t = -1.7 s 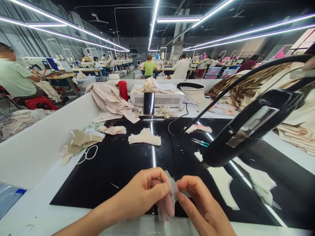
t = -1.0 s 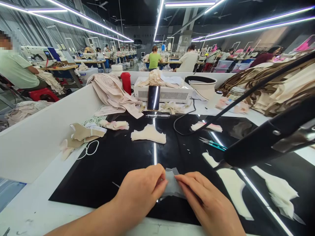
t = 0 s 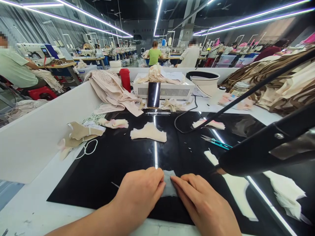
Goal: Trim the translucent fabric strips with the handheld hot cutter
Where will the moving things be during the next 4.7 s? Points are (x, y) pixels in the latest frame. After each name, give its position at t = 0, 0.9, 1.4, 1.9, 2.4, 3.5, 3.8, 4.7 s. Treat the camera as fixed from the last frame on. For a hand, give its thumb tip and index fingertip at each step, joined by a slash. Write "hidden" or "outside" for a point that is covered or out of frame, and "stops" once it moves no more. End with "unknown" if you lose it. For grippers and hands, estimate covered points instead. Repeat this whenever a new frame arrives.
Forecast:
translucent gray fabric piece: (169, 184) (173, 184) (178, 189) (182, 196) stops
black handheld hot cutter: (273, 144) (273, 144) (273, 144) (270, 138) (267, 132) (243, 134) (237, 133) outside
left hand: (157, 180)/(157, 187) (172, 189)/(172, 187) (176, 191)/(173, 187) (181, 200)/(176, 192) (176, 198)/(174, 194) (173, 196)/(174, 195) (173, 196)/(173, 196) (178, 201)/(177, 194)
right hand: (180, 185)/(172, 179) (179, 186)/(170, 177) (200, 200)/(186, 188) unknown

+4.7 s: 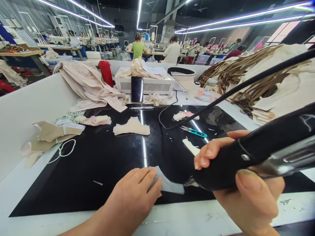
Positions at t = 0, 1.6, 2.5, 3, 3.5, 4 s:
translucent gray fabric piece: (163, 182) (168, 185) (169, 181) (168, 180) (167, 181) (159, 178)
black handheld hot cutter: (263, 154) (263, 151) (249, 159) (242, 163) (268, 156) (253, 147)
left hand: (161, 187)/(160, 181) (178, 208)/(178, 189) (183, 203)/(178, 190) (180, 206)/(176, 189) (176, 208)/(177, 190) (152, 187)/(155, 174)
right hand: (238, 166)/(228, 137) (245, 168)/(236, 140) unknown

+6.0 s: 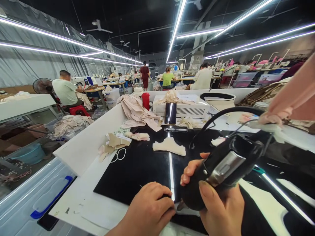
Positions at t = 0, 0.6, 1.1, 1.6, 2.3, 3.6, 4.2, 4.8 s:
translucent gray fabric piece: (178, 209) (175, 211) (175, 211) (177, 213) (176, 213) (174, 202) (172, 204) (173, 207)
black handheld hot cutter: (224, 168) (231, 165) (229, 165) (229, 168) (225, 169) (227, 166) (225, 164) (213, 164)
left hand: (177, 207)/(174, 209) (171, 211)/(172, 213) (170, 213)/(171, 209) (170, 212)/(172, 214) (171, 215)/(169, 214) (167, 202)/(169, 203) (166, 203)/(168, 204) (166, 205)/(167, 207)
right hand: (197, 176)/(202, 160) (197, 178)/(204, 159) (198, 176)/(203, 158) (195, 178)/(201, 162) (194, 179)/(199, 161) (196, 177)/(201, 161) (193, 174)/(200, 158) (187, 172)/(192, 162)

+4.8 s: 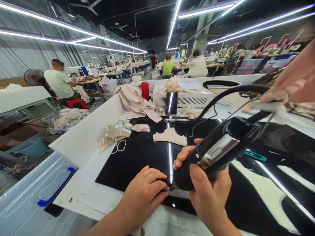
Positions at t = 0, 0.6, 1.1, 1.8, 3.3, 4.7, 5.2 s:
translucent gray fabric piece: (173, 192) (173, 191) (169, 193) (171, 193) (187, 189) (192, 190) (192, 191)
black handheld hot cutter: (218, 152) (213, 154) (221, 152) (215, 146) (242, 136) (254, 138) (248, 135)
left hand: (166, 190)/(168, 192) (164, 197)/(167, 191) (162, 198)/(165, 193) (164, 204)/(168, 195) (170, 196)/(171, 190) (180, 197)/(187, 180) (178, 200)/(186, 186)
right hand: (189, 161)/(195, 151) (187, 160)/(194, 147) (190, 161)/(199, 146) (187, 160)/(193, 142) (206, 148)/(214, 136) (216, 141)/(225, 131) (212, 138)/(221, 131)

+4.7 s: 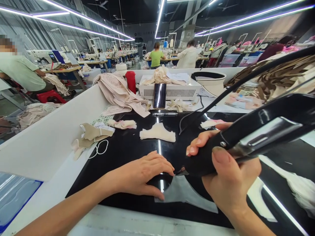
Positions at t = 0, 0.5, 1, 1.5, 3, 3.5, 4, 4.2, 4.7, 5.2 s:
translucent gray fabric piece: (181, 191) (181, 191) (181, 193) (181, 195) (170, 199) (170, 179) (169, 181) (169, 181) (170, 183) (169, 187)
black handheld hot cutter: (253, 138) (247, 134) (259, 147) (249, 149) (244, 167) (278, 152) (272, 146) (262, 144) (268, 157) (267, 178)
left hand: (168, 200)/(176, 180) (167, 202)/(175, 186) (167, 202)/(178, 186) (166, 211)/(179, 183) (163, 214)/(178, 186) (151, 162)/(155, 168) (180, 222)/(180, 180) (177, 222)/(181, 179) (176, 222)/(183, 181) (175, 222)/(183, 185)
right hand: (210, 143)/(218, 128) (205, 139)/(214, 128) (226, 149)/(226, 133) (214, 156)/(217, 137) (201, 177)/(202, 152) (242, 155)/(242, 136) (214, 150)/(225, 134) (209, 152)/(221, 136) (220, 163)/(222, 142) (231, 185)/(225, 155)

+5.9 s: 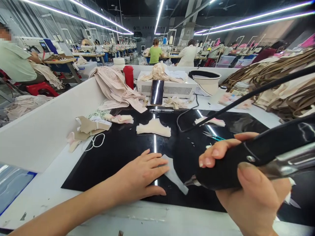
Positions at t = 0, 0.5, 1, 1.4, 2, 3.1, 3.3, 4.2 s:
translucent gray fabric piece: (169, 170) (175, 174) (174, 173) (174, 174) (175, 176) (178, 179) stops
black handheld hot cutter: (263, 157) (274, 149) (264, 153) (268, 145) (256, 162) (289, 151) (290, 149) (301, 142)
left hand: (165, 198)/(171, 171) (169, 201)/(173, 180) (167, 200)/(174, 183) (165, 194)/(174, 179) (164, 202)/(174, 181) (175, 206)/(181, 179) (174, 205)/(179, 178) (173, 204)/(179, 178)
right hand: (238, 158)/(238, 138) (248, 145)/(250, 130) (225, 157)/(228, 139) (230, 150)/(232, 134) (232, 166)/(228, 145) (242, 153)/(246, 138) (237, 153)/(242, 138) (237, 141)/(250, 133)

